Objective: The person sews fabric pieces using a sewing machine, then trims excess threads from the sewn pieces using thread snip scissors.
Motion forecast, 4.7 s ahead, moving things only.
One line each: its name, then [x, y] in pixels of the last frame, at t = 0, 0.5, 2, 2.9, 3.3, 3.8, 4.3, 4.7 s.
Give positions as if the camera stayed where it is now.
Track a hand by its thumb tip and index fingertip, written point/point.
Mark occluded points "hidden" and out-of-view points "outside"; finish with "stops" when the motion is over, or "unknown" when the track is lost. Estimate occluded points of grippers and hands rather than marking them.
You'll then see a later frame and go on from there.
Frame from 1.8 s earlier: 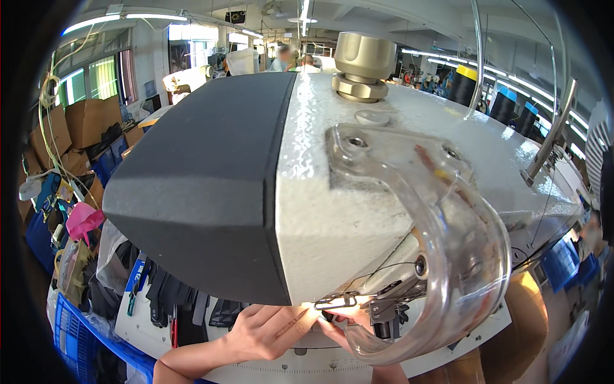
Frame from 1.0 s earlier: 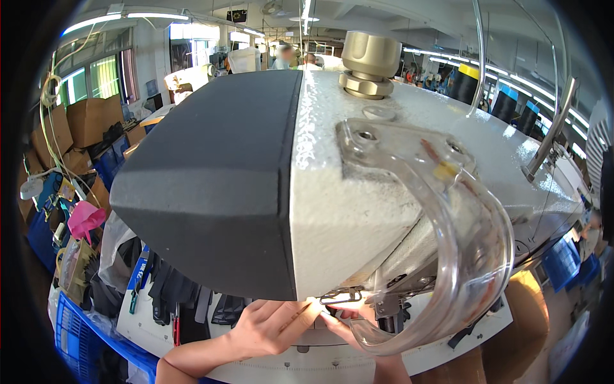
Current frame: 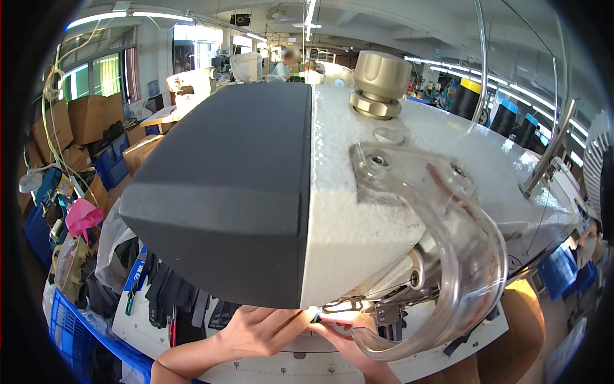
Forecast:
dark grey webbing strap: [316, 317] [313, 313] [307, 316] hidden hidden [234, 296] hidden hidden
dark grey webbing strap: hidden hidden hidden hidden [259, 304] [259, 304] [258, 308] [309, 313]
small black fabric tab: hidden hidden hidden hidden [373, 298] [374, 297] [363, 303] [351, 310]
left hand: [290, 331]/[304, 316] [290, 320]/[300, 308] [283, 316]/[294, 309] [288, 294]/[292, 288] [227, 233]/[224, 224] [219, 309]/[238, 300] [265, 291]/[266, 280] [288, 314]/[292, 307]
right hand: [311, 326]/[321, 316] [309, 326]/[326, 313] [326, 321]/[322, 317] [320, 321]/[325, 312] [400, 289]/[403, 282] [372, 304]/[379, 293] [379, 298]/[393, 287] [335, 326]/[326, 317]

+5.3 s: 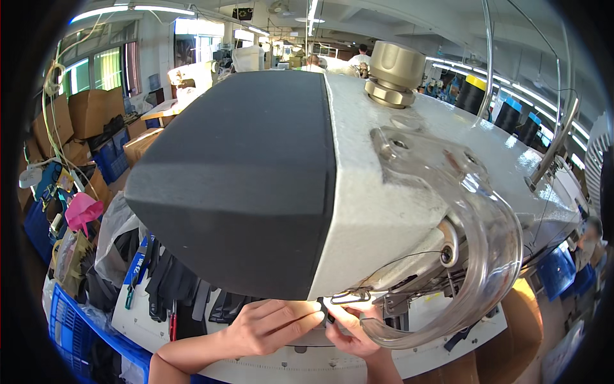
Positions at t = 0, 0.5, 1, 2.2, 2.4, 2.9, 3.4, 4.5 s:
left hand: [295, 329]/[315, 314] [297, 324]/[315, 310] [298, 322]/[316, 310] [289, 322]/[305, 310] [289, 319]/[303, 309] [291, 313]/[302, 305] [289, 308]/[305, 300] [288, 291]/[293, 286]
right hand: [333, 321]/[326, 306] [321, 323]/[325, 310] [325, 321]/[334, 299] [316, 320]/[328, 309] [315, 319]/[330, 306] [314, 315]/[327, 304] [321, 312]/[325, 305] [319, 322]/[325, 301]

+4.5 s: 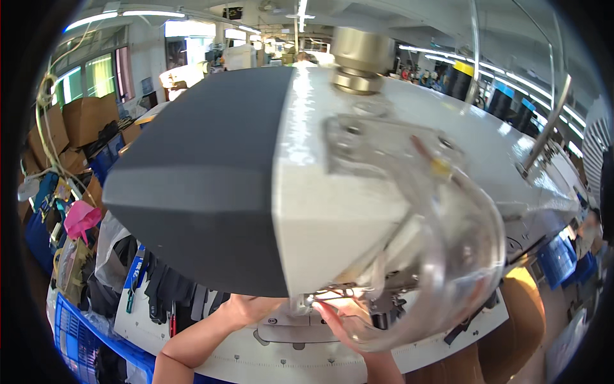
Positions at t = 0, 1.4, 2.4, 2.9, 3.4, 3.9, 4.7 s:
dark grey webbing strap: hidden [272, 273] [323, 311] [317, 307] [315, 305] [316, 305] [315, 300]
small black fabric tab: hidden [401, 278] hidden hidden [323, 310] [324, 309] hidden
left hand: [283, 288]/[288, 283] [260, 292]/[258, 286] [293, 318]/[311, 304] [286, 315]/[303, 302] [285, 313]/[301, 301] [286, 312]/[303, 300] [287, 313]/[297, 302]
right hand: [315, 318]/[320, 297] [402, 290]/[407, 280] [319, 318]/[328, 310] [310, 319]/[320, 305] [312, 314]/[318, 309] [316, 315]/[322, 302] [320, 312]/[326, 301]

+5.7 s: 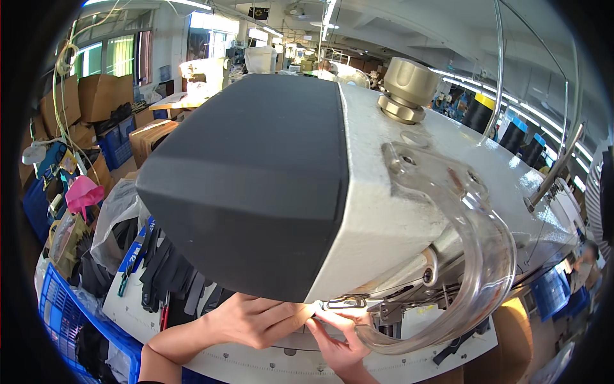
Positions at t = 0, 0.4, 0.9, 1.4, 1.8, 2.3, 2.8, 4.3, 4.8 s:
dark grey webbing strap: [315, 312] [313, 311] [313, 309] [304, 310] [304, 311] [305, 311] [305, 311] [274, 343] [236, 318]
left hand: [285, 321]/[302, 310] [280, 316]/[296, 305] [285, 315]/[301, 306] [280, 308]/[294, 302] [281, 311]/[298, 303] [278, 312]/[298, 306] [279, 308]/[291, 302] [275, 364]/[271, 360] [235, 313]/[227, 278]
right hand: [309, 320]/[322, 313] [309, 321]/[320, 315] [311, 320]/[323, 314] [300, 320]/[310, 305] [307, 318]/[313, 310] [306, 321]/[311, 312] [314, 318]/[318, 313] [300, 369]/[311, 346] [307, 376]/[311, 357]

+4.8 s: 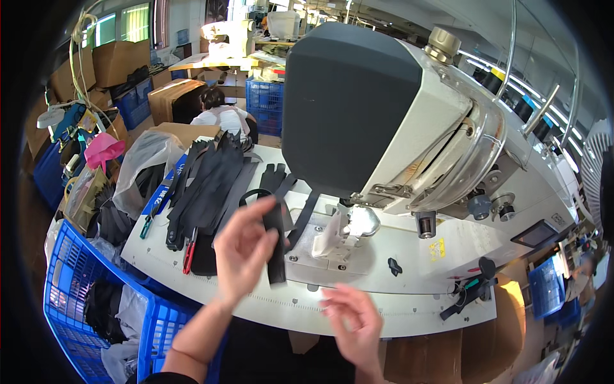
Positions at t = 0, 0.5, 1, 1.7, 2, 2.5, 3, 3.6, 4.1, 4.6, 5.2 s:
dark grey webbing strap: [274, 240] [260, 219] [260, 214] hidden hidden hidden hidden hidden hidden hidden hidden
dark grey webbing strap: [304, 216] [304, 216] [308, 222] [373, 221] [370, 215] [369, 221] [372, 218] [366, 219] hidden hidden hidden
small black fabric tab: [392, 263] [392, 264] [405, 257] [376, 251] [356, 247] [351, 253] [355, 248] hidden hidden hidden hidden
left hand: [272, 237]/[268, 202] [255, 219]/[265, 198] [284, 261]/[288, 245] [324, 255]/[345, 242] [317, 253]/[337, 243] [317, 250]/[343, 239] [313, 251]/[340, 239] [316, 246]/[338, 234] [320, 245]/[335, 232] [316, 249]/[332, 236] [323, 241]/[332, 231]
right hand: [330, 309]/[336, 288] [390, 274]/[397, 264] [407, 265]/[408, 253] [339, 261]/[343, 252] [343, 263]/[352, 243] [339, 265]/[344, 249] [343, 262]/[350, 248] [334, 261]/[347, 245] [338, 252]/[349, 243] stops

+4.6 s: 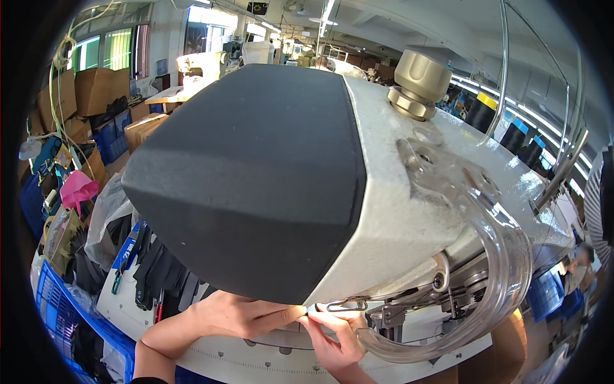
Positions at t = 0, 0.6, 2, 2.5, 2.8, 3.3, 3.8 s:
dark grey webbing strap: hidden hidden [281, 330] [281, 329] [280, 326] [278, 322] [280, 312]
left hand: [279, 320]/[294, 309] [285, 314]/[293, 305] [273, 312]/[297, 307] [279, 310]/[294, 305] [283, 311]/[290, 302] [279, 298]/[285, 290] [271, 271]/[275, 262]
right hand: [304, 318]/[316, 314] [305, 315]/[317, 312] [325, 313]/[315, 311] [336, 316]/[327, 311] [331, 319]/[323, 314] [313, 312]/[305, 305] [375, 325]/[382, 314]

